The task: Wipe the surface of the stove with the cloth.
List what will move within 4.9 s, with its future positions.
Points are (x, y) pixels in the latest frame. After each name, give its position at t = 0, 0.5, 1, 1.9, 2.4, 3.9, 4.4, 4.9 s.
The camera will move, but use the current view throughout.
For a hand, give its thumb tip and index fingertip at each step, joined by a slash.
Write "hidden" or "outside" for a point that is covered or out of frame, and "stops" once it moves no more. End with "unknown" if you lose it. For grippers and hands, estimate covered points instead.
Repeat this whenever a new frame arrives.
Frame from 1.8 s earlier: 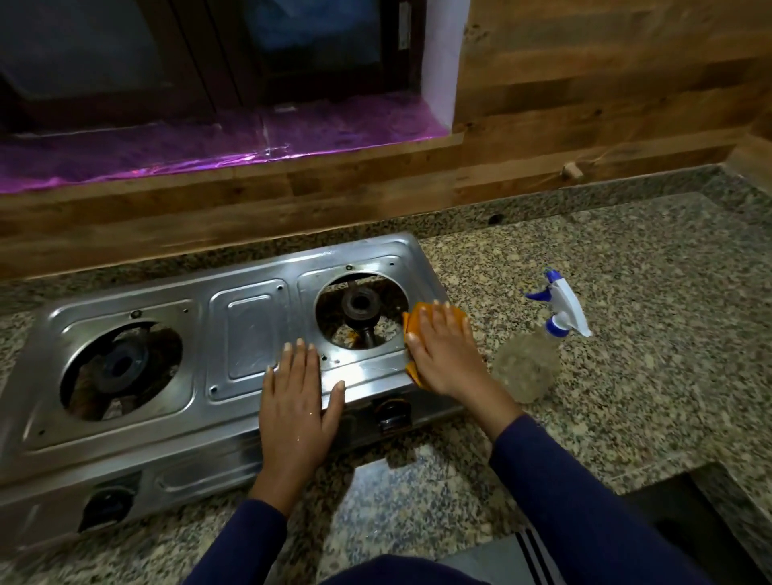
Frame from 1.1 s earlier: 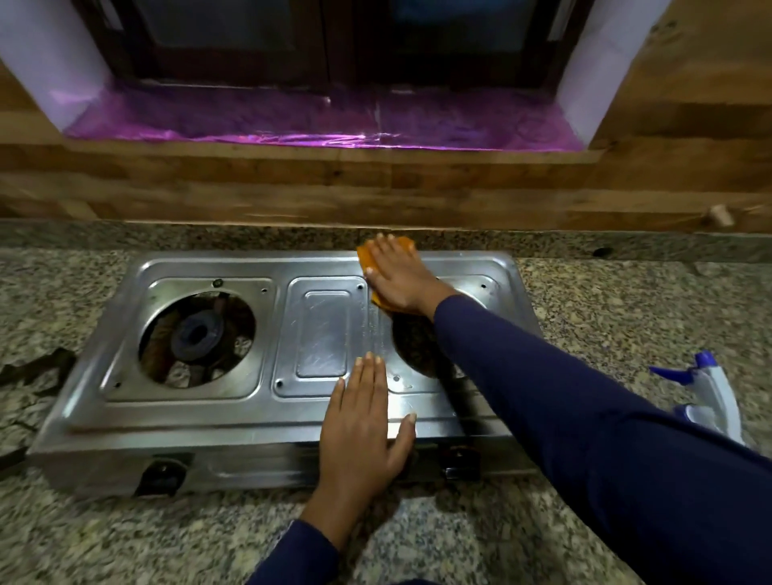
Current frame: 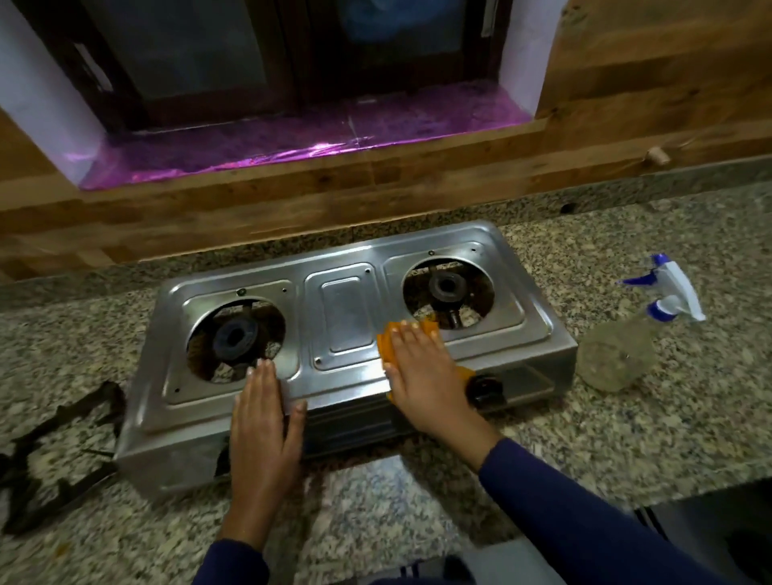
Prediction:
orange cloth: (410, 344) (323, 269) (183, 284) (370, 338) (143, 397) (414, 360) (498, 351) (572, 358)
left hand: (298, 399)/(270, 363) (151, 428)/(122, 398) (146, 435)/(119, 397) (93, 396)/(130, 359) (29, 382)/(105, 355) (354, 387)/(360, 356) (479, 408)/(457, 367) (474, 413)/(456, 365)
right hand: (388, 363)/(395, 329) (296, 279)/(317, 256) (166, 302)/(174, 275) (343, 348)/(373, 323) (102, 436)/(108, 400) (416, 368)/(395, 349) (504, 372)/(483, 348) (584, 357)/(579, 332)

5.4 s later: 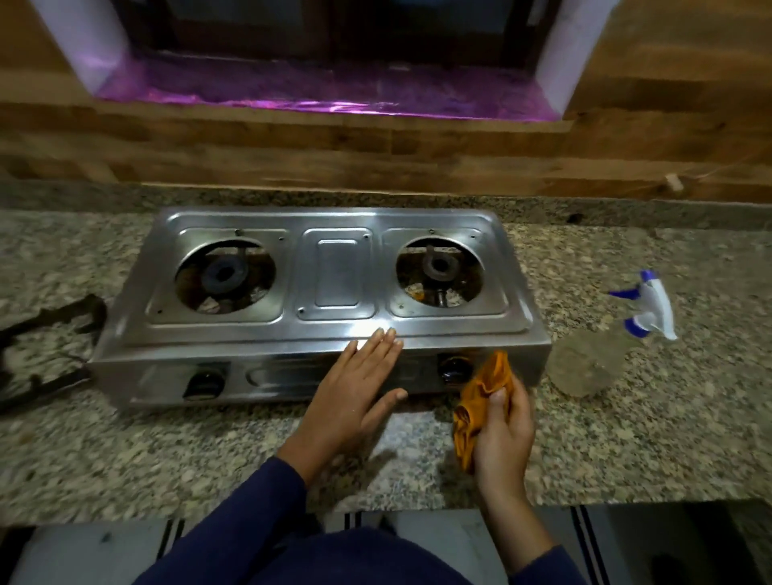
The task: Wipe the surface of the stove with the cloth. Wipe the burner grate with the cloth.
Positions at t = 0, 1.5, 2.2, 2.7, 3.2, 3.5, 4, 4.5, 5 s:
orange cloth: (479, 404) (125, 406) (189, 362) (128, 296) (152, 286) (162, 276) (291, 296) (519, 449) (499, 455)
black square burner grate: (46, 356) (57, 355) (12, 346) outside outside (45, 340) (307, 359) (394, 359) (433, 316)
left hand: (402, 386)/(398, 337) outside/(8, 383) outside outside outside outside (194, 266)/(230, 311) (318, 290)/(334, 331) (364, 286)/(389, 304)
right hand: (498, 387)/(498, 366) outside (56, 334)/(36, 337) outside outside outside (218, 346)/(188, 329) (513, 421)/(503, 407) (478, 330)/(480, 317)

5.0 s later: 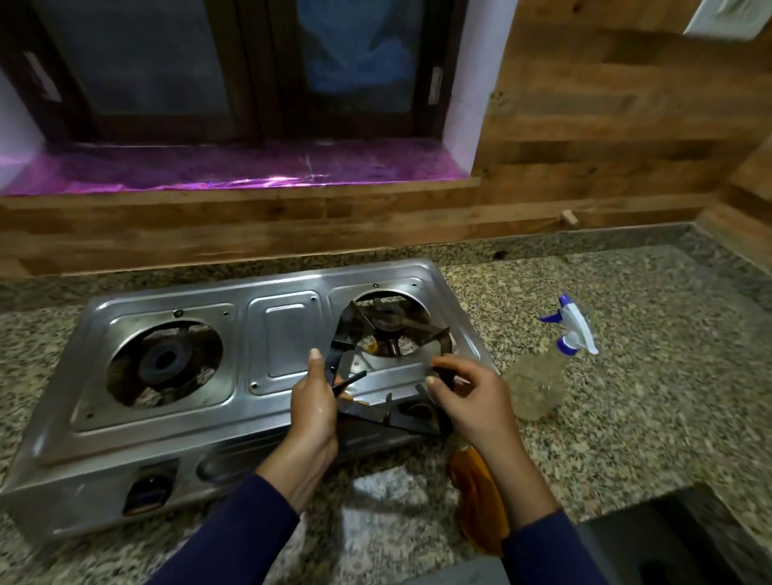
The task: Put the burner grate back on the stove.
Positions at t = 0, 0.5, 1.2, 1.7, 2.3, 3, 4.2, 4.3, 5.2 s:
orange cloth: (479, 497) (479, 497) (479, 497) (479, 497) (479, 497) (203, 463) outside outside (198, 366)
black square burner grate: (388, 368) (391, 312) (388, 315) (385, 320) stops
black square burner grate: outside outside outside outside outside outside outside outside (105, 323)
left hand: (316, 351)/(344, 364) (344, 298)/(367, 313) (372, 325)/(361, 331) (372, 344)/(360, 354) (406, 401)/(406, 382) (41, 473)/(55, 448) outside outside outside
right hand: (432, 375)/(432, 362) (444, 312)/(427, 299) (438, 308)/(419, 297) (436, 311)/(419, 301) (461, 437)/(478, 431) (33, 495)/(68, 465) outside outside (128, 399)/(116, 353)

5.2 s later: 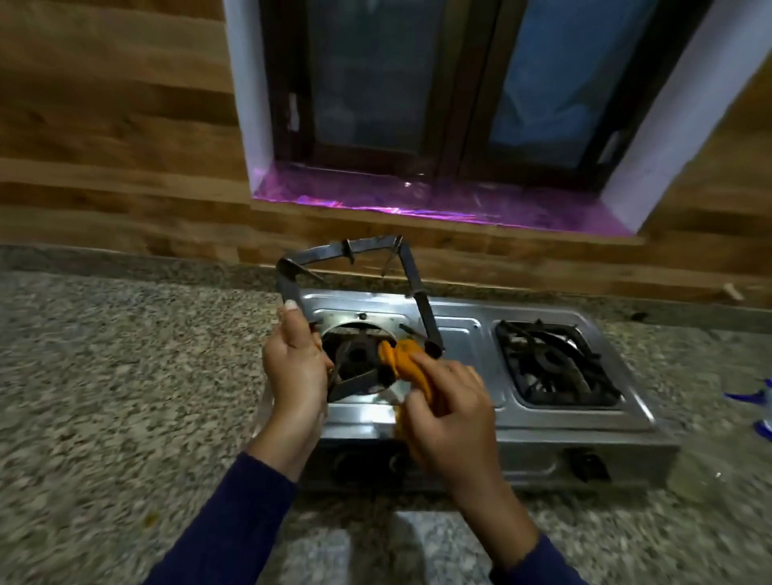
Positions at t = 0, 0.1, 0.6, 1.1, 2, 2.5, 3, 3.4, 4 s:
orange cloth: (408, 368) (439, 368) (401, 378) (442, 282) (466, 549) stops
black square burner grate: (358, 316) (388, 325) (427, 324) (476, 355) (406, 392) (377, 339) (379, 332) (368, 343) (367, 351)
left hand: (288, 301)/(316, 336) (310, 313)/(339, 344) (335, 320)/(365, 350) (419, 308)/(416, 360) (336, 367)/(354, 404) (330, 316)/(360, 344) (353, 357)/(339, 335) (335, 368)/(324, 370) (331, 381)/(320, 381)
right hand: (417, 386)/(411, 345) (451, 379)/(451, 337) (432, 425)/(416, 387) (461, 317)/(451, 280) (467, 449)/(471, 437) (420, 367)/(416, 363) (416, 355)/(413, 359) (397, 361)/(402, 368) (393, 373)/(400, 382)

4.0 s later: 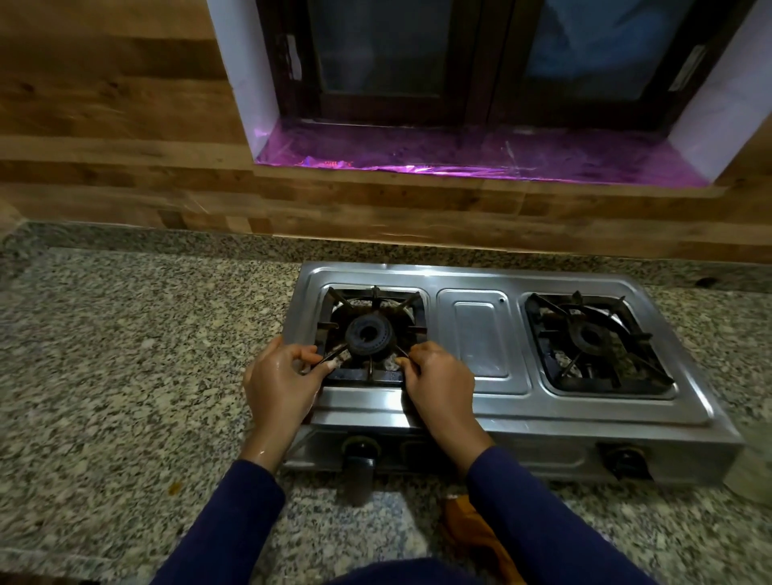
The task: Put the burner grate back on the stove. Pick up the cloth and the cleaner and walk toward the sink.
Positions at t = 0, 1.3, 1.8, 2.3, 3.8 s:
orange cloth: (476, 531) (476, 531) (476, 525) (537, 564) (748, 516)
spray bottle with white and blue nozzle: (754, 470) (754, 470) (754, 470) (754, 470) outside
left hand: (334, 365)/(322, 366) (419, 418)/(418, 393) (460, 485)/(465, 455) (541, 556)/(529, 546) outside
right hand: (402, 357)/(410, 365) (475, 417)/(468, 410) (490, 558)/(493, 525) outside outside

